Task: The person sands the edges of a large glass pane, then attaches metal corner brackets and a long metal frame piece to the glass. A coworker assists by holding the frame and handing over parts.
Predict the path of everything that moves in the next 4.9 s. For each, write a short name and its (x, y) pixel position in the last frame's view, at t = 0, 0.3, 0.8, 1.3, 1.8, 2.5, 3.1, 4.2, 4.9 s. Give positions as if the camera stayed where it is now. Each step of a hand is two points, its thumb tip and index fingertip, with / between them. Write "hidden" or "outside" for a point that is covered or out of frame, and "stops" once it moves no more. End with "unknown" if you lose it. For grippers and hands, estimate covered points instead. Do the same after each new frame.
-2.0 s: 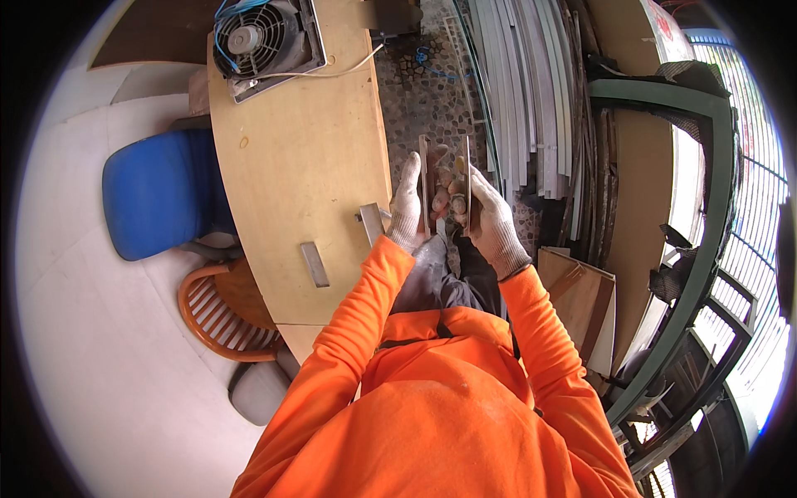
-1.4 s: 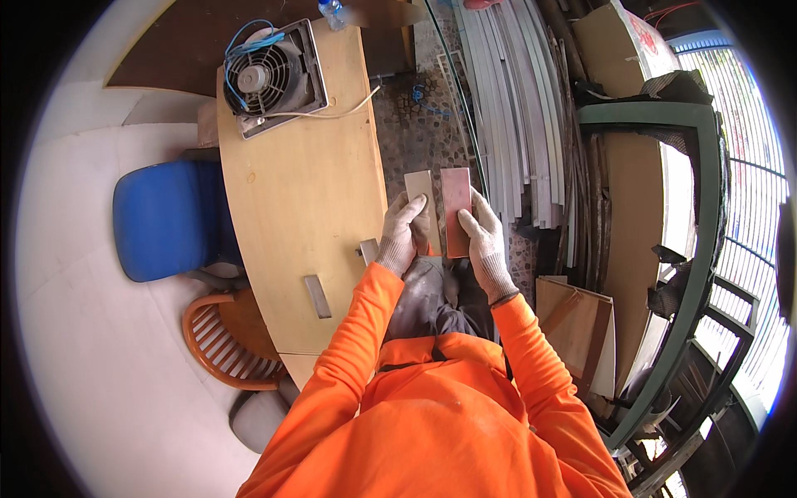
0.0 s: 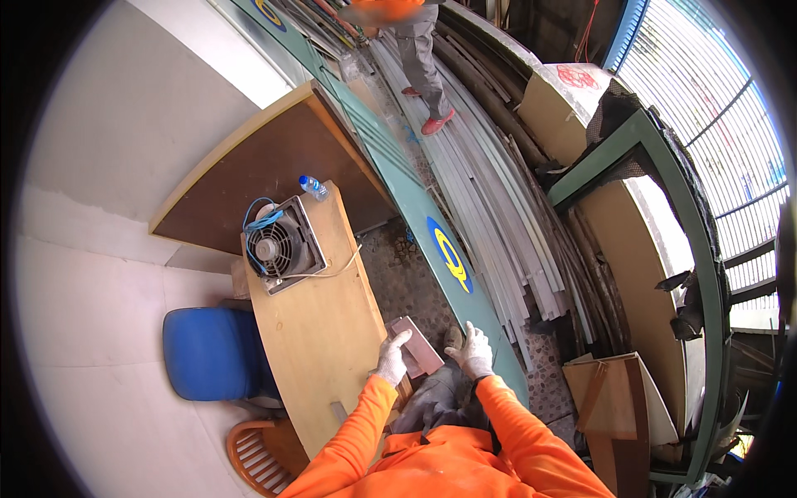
shiny metal cover plate: (406, 351) (410, 336) (406, 310) (406, 264) (419, 222) (384, 191) (379, 188) (394, 151) (399, 152)
shiny metal cover plate: (417, 345) (422, 329) (419, 306) (419, 258) (431, 216) (397, 185) (392, 185) (406, 152) (409, 157)
large frosted glass pane with logo: (436, 249) (435, 236) (425, 215) (426, 193) (442, 199) (412, 165) (425, 186) (456, 216) (455, 225)
left hand: (409, 330)/(410, 326) (411, 317)/(412, 313) (407, 291)/(406, 287) (404, 243)/(404, 239) (421, 202)/(421, 200) (388, 173)/(388, 171) (381, 171)/(382, 171) (403, 136)/(409, 139) (415, 140)/(419, 149)
right hand: (452, 346)/(472, 322) (464, 341)/(473, 324) (484, 336)/(486, 322) (496, 329)/(497, 323) (482, 301)/(484, 298) (465, 270)/(470, 272) (451, 265)/(459, 266) (434, 252)/(439, 250) (435, 249)/(439, 247)

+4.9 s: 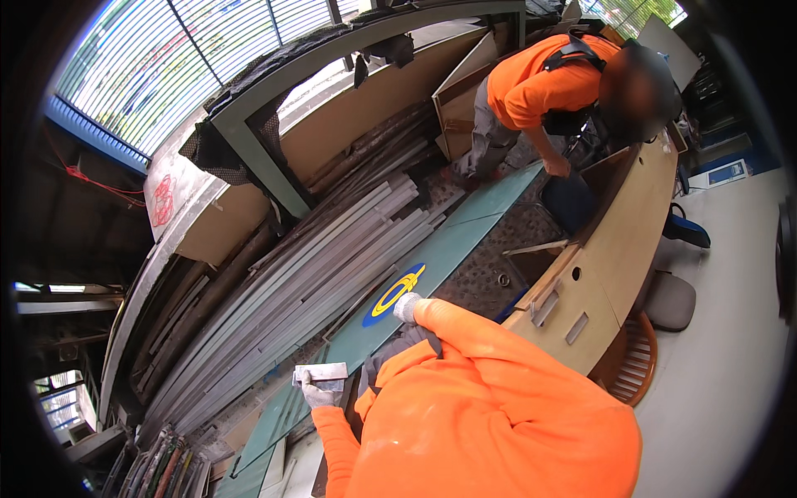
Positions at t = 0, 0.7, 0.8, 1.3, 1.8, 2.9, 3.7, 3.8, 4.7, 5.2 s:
shiny metal cover plate: (320, 382) (312, 374) (313, 373) (307, 368) (292, 353) (313, 341) (338, 288) (340, 287) (436, 213) (481, 214)
shiny metal cover plate: (321, 371) (315, 362) (315, 361) (311, 359) (297, 343) (320, 331) (346, 280) (348, 279) (439, 216) (483, 216)
large frosted glass pane with logo: (384, 305) (384, 299) (384, 299) (387, 296) (398, 285) (409, 278) (432, 255) (432, 255) (473, 242) (490, 228)
left hand: (302, 370)/(308, 364) (298, 356)/(306, 353) (298, 355)/(305, 352) (292, 351)/(298, 348) (283, 332)/(289, 330) (303, 319)/(307, 317) (335, 263)/(338, 265) (337, 260)/(340, 262) (443, 217)/(440, 208) (487, 214)/(483, 204)
right hand: (408, 317)/(403, 314) (394, 312)/(390, 310) (394, 312)/(391, 310) (392, 310)/(388, 308) (381, 308)/(375, 304) (391, 312)/(386, 307) (402, 305)/(401, 296) (403, 304)/(401, 296) (473, 260)/(479, 251) (507, 200)/(510, 200)

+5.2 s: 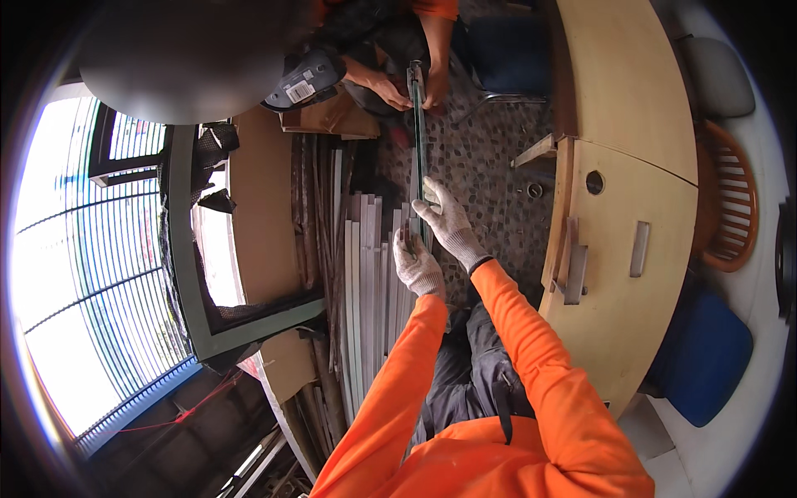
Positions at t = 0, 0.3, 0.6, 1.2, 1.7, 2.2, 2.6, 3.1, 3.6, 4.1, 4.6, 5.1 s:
shiny metal cover plate: (407, 242) (414, 236) (401, 229) (401, 229) (404, 228) (407, 232) (396, 258) (469, 238) (624, 215) (620, 219) (614, 226) (614, 226)
shiny metal cover plate: (412, 240) (419, 234) (406, 227) (406, 227) (410, 226) (411, 229) (402, 236) (477, 232) (627, 213) (625, 216) stops
large frosted glass pane with logo: (423, 261) (426, 241) (424, 228) (422, 222) (423, 216) (422, 199) (417, 193) (417, 193) (418, 213) (422, 212) (423, 206) (442, 192)
left hand: (414, 235)/(401, 225) (424, 236)/(411, 226) (407, 226)/(395, 216) (409, 224)/(397, 214) (412, 222)/(401, 213) (413, 225)/(400, 214) (395, 241)/(383, 231) (468, 225)/(462, 218) (435, 198)/(413, 181) (431, 198)/(418, 183) (437, 197)/(423, 186) (441, 201)/(427, 186)
right hand: (415, 202)/(428, 180) (416, 177)/(431, 158) (417, 162)/(430, 151) (411, 116)/(428, 110) (430, 96)/(437, 101) (426, 166)/(435, 154) (425, 226)/(429, 196) (477, 264)/(475, 255) (624, 234)/(633, 230) (619, 240)/(630, 224) (564, 181)/(575, 167) (445, 92)/(440, 97)

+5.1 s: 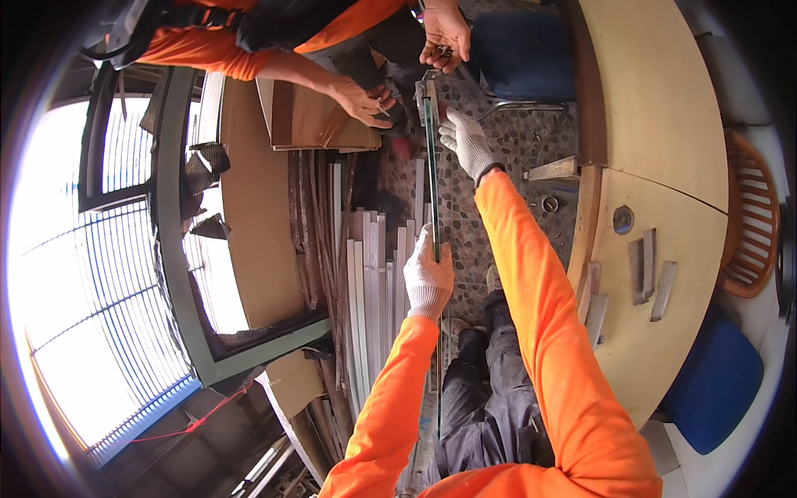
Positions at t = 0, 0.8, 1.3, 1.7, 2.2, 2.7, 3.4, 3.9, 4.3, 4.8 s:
large frosted glass pane with logo: (437, 268) (440, 222) (416, 222) (432, 226) (451, 205) (448, 214) (450, 197) (449, 202) (445, 202) (446, 192)
long shiny metal cover plate: (430, 102) (422, 108) (429, 107) (425, 111) (418, 108) (414, 113) (419, 112) (421, 114) (419, 115) (470, 127)
metal corner bracket fitting: (423, 97) (423, 97) (423, 97) (423, 97) (414, 93) (404, 98) (411, 97) (419, 94) (413, 97) (425, 104)
left hand: (444, 243)/(427, 224) (430, 250)/(418, 234) (435, 250)/(420, 233) (425, 166)/(398, 153) (422, 107)/(417, 108) (410, 100)/(411, 102) (417, 95)/(413, 95) (426, 93)/(419, 92) (414, 98)/(413, 90) (409, 96)/(408, 90)
right hand: (446, 107)/(442, 111) (425, 99)/(424, 110) (434, 102)/(424, 108) (437, 108)/(430, 116) (437, 106)/(425, 104) (431, 109)/(424, 113) (434, 104)/(424, 120) (429, 111)/(424, 109) (436, 107)/(426, 119) (478, 111)/(471, 116)

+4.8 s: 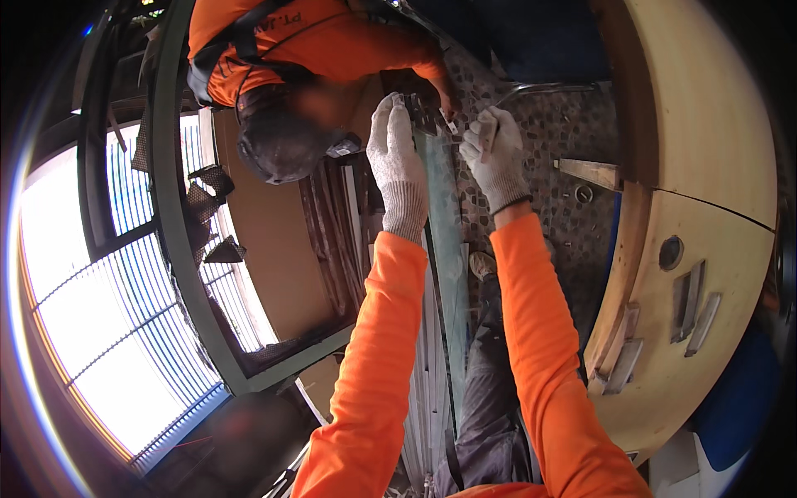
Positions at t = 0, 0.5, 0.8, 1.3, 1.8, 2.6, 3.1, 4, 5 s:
large frosted glass pane with logo: (446, 268) (445, 260) (450, 252) (462, 239) (451, 242) (460, 255) (462, 244) (456, 255) (454, 261)
long shiny metal cover plate: (486, 134) (521, 298) (527, 323) (709, 279) (709, 243) stops
metal corner bracket fitting: (421, 115) (401, 123) (387, 125) (399, 122) (408, 117) (447, 102) (451, 102) (447, 107) (456, 93)
left hand: (397, 110)/(398, 97) (413, 137)/(391, 127) (398, 140)/(383, 133) (411, 135)/(387, 113) (388, 131)/(387, 109) (424, 131)/(428, 124) (424, 120)/(425, 110) (428, 127)/(427, 114) (435, 116)/(434, 107)
right hand: (494, 109)/(486, 118) (542, 235)/(540, 247) (565, 256)/(561, 270) (741, 311)/(746, 319) (695, 268)/(693, 252) (681, 265)/(686, 250) (695, 250)/(708, 229) (431, 86)/(436, 71) (455, 82)/(456, 83)

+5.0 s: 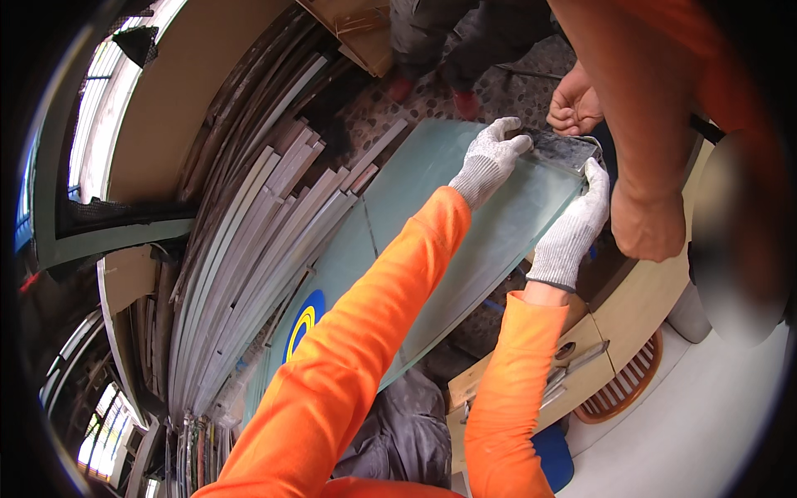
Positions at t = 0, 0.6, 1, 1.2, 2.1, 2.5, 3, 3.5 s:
large frosted glass pane with logo: (417, 255) (441, 266) (452, 248) (450, 239) (455, 224) (470, 226) (485, 238) (453, 222)
metal corner bracket fitting: (560, 151) (548, 116) (523, 110) (520, 104) (519, 115) stops
left hand: (527, 141)/(513, 123) (509, 132)/(500, 120) (482, 166)/(487, 148) (467, 155)/(468, 140) (475, 147)/(475, 140) (501, 160)/(500, 152) (498, 165)/(504, 155) (487, 143)/(481, 99)
right hand: (595, 167)/(582, 158) (443, 258)/(481, 227) (394, 278)/(454, 239) (370, 296)/(431, 247) (352, 305)/(415, 248) (364, 312)/(421, 252) unknown

